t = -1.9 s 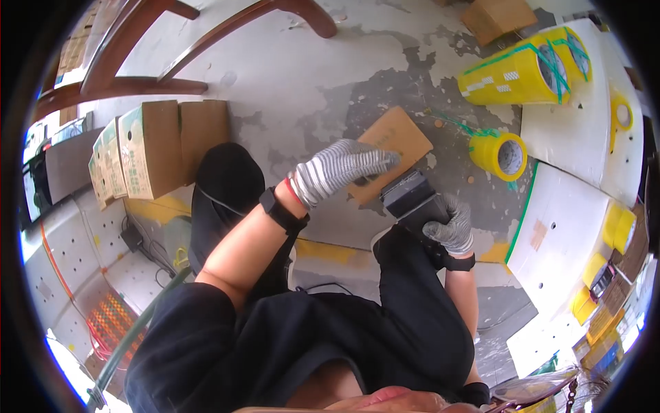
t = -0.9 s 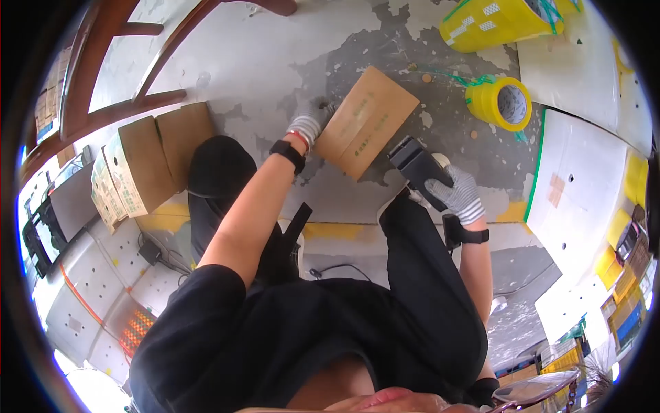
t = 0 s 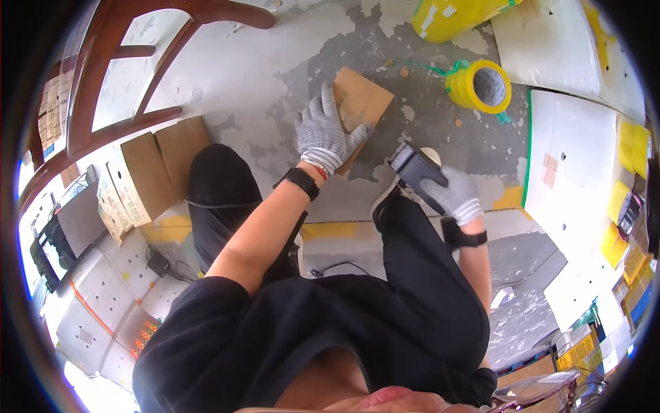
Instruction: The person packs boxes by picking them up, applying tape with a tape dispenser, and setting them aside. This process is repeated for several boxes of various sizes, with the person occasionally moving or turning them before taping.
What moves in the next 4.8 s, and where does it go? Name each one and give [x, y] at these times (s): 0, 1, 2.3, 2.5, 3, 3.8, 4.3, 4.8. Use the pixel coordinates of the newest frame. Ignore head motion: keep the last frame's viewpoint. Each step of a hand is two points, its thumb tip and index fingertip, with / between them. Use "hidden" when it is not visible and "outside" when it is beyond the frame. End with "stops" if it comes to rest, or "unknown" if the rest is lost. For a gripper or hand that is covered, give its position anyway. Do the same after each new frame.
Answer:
black tape dispenser: [420, 173] [383, 151] [454, 118] [443, 98] [452, 96] [462, 126] [444, 122] [454, 122]
small cardboard box with green print: [354, 116] [84, 262] [100, 230] stops
small cardboard box with green print: hidden outside outside outside [360, 63] stops
small cardboard box with green print: hidden outside outside outside outside outside [261, 44] [273, 101]
left hand: [367, 127]/[328, 86] [78, 267]/[74, 248] unknown
right hand: [424, 179]/[436, 178] [392, 149]/[409, 158] [463, 132]/[457, 124] [458, 112]/[450, 107] [469, 115]/[466, 116] [473, 142]/[479, 149] [457, 133]/[451, 138] [466, 137]/[462, 139]

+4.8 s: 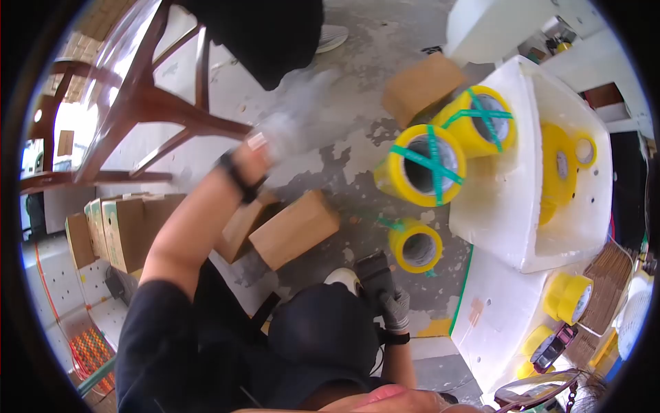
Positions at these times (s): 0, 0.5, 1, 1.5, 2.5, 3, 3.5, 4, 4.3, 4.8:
black tape dispenser: [375, 279] [378, 290] [338, 306] [272, 301] [307, 276] [305, 274] [320, 274] [255, 288] [248, 301] [250, 298]
small cardboard box with green print: [423, 88] [380, 77] [260, 228] [211, 259] [268, 242] [253, 241] [262, 241] [123, 264] [75, 248] [82, 233]
left hand: [348, 125]/[338, 76] [352, 69]/[356, 71] [215, 251]/[244, 242] [200, 286]/[215, 273] [235, 233]/[240, 234] [235, 248]/[215, 219] [274, 265]/[237, 219] [122, 302]/[93, 258] [62, 255]/[63, 240] [82, 251]/[73, 238]
right hand: [380, 295]/[379, 292] [383, 308]/[382, 304] [336, 331]/[350, 300] [275, 326]/[300, 311] [310, 296]/[330, 281] [311, 289]/[332, 277] [321, 280]/[343, 276] [255, 290]/[274, 291] [249, 303]/[269, 310] [252, 308]/[272, 309]

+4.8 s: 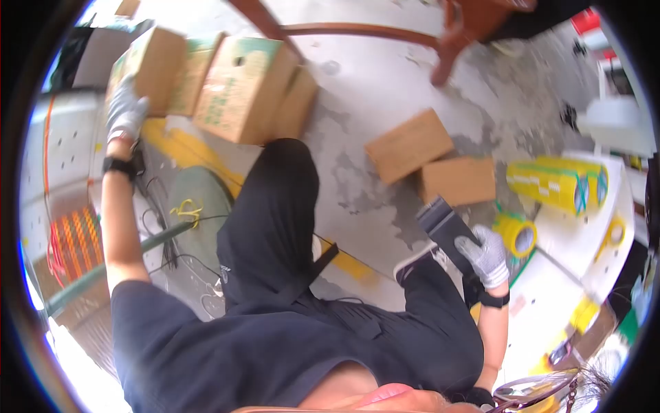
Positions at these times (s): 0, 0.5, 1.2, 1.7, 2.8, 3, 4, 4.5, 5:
black tape dispenser: [448, 231] [462, 244] [477, 245] [463, 277] [481, 304] [481, 297] [476, 317] [473, 307] [472, 308]
small cardboard box with green print: [458, 181] [458, 181] [458, 181] [453, 221] [474, 267] [474, 267] [476, 276] stops
left hand: [141, 94]/[134, 72] [454, 207]/[452, 209] [466, 160]/[464, 156] [458, 200]/[459, 198] [456, 240]/[453, 240] [459, 234]/[456, 236] [473, 266]/[478, 244] [476, 295]/[494, 273] [481, 293]/[500, 269]
right hand: [456, 241]/[468, 247] [469, 265]/[480, 258] [479, 256]/[479, 262] [465, 290]/[470, 297] [483, 315]/[490, 314] [484, 308]/[488, 306] [476, 323]/[480, 324] [473, 311]/[473, 312] [476, 309]/[473, 315]

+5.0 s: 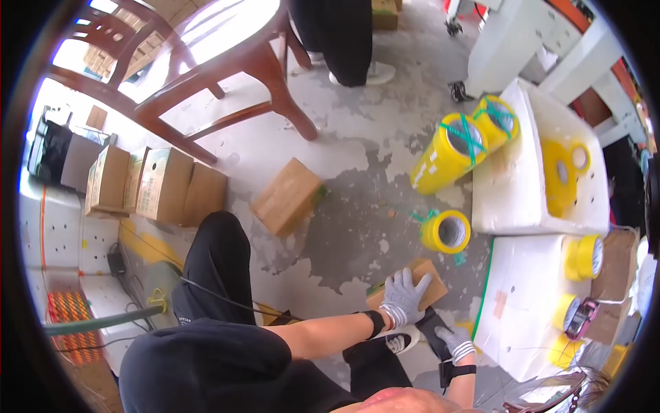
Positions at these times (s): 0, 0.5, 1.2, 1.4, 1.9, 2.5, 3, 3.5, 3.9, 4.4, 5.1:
black tape dispenser: [434, 330] [404, 319] [402, 318] [415, 318] [352, 286] [337, 273] [365, 300] [355, 302] [343, 305] [359, 285] [355, 286]
small cardboard box with green print: [410, 289] [383, 271] [384, 273] [384, 273] [143, 168] [158, 179] stops
small cardboard box with green print: [288, 197] [288, 197] [288, 197] [288, 197] [288, 197] [290, 192] [345, 241] [336, 244] [336, 244] [336, 244] [346, 244]
left hand: [422, 308]/[429, 274] [391, 297]/[397, 258] [383, 297]/[388, 252] [359, 303]/[360, 241] [98, 165]/[103, 155] [282, 225]/[269, 181] [332, 268]/[336, 230] [334, 282]/[349, 281] [320, 280]/[331, 282] [312, 213]/[313, 215] [338, 238]/[334, 220]
right hand: [436, 329]/[441, 337] [406, 322]/[415, 319] [402, 311]/[413, 318] [412, 303]/[420, 313] [354, 282]/[371, 296] [335, 286]/[348, 278] [362, 319]/[372, 306] [355, 324]/[367, 308] [347, 325]/[357, 314] [359, 299]/[369, 291] [356, 300]/[370, 298]

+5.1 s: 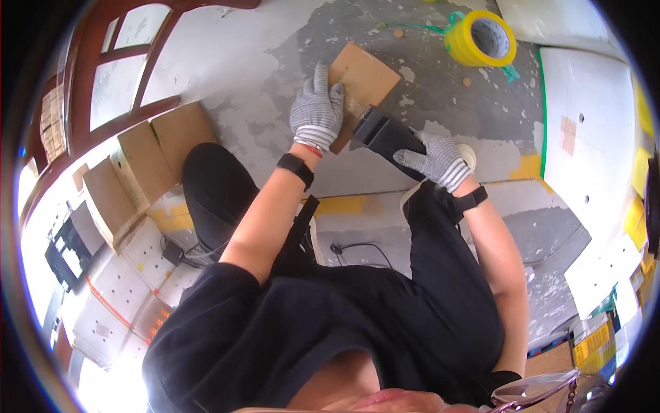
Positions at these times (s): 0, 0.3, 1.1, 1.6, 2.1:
black tape dispenser: [390, 139] [412, 150] [640, 217] hidden hidden
small cardboard box with green print: [354, 91] [356, 95] [302, 126] [312, 172] [83, 333]
left hand: [339, 87]/[324, 69] [346, 91]/[322, 69] [277, 120]/[271, 84] [262, 159]/[290, 142] [67, 340]/[76, 259]
right hand: [398, 159]/[415, 148] [417, 162]/[433, 160] [632, 247]/[626, 228] unknown

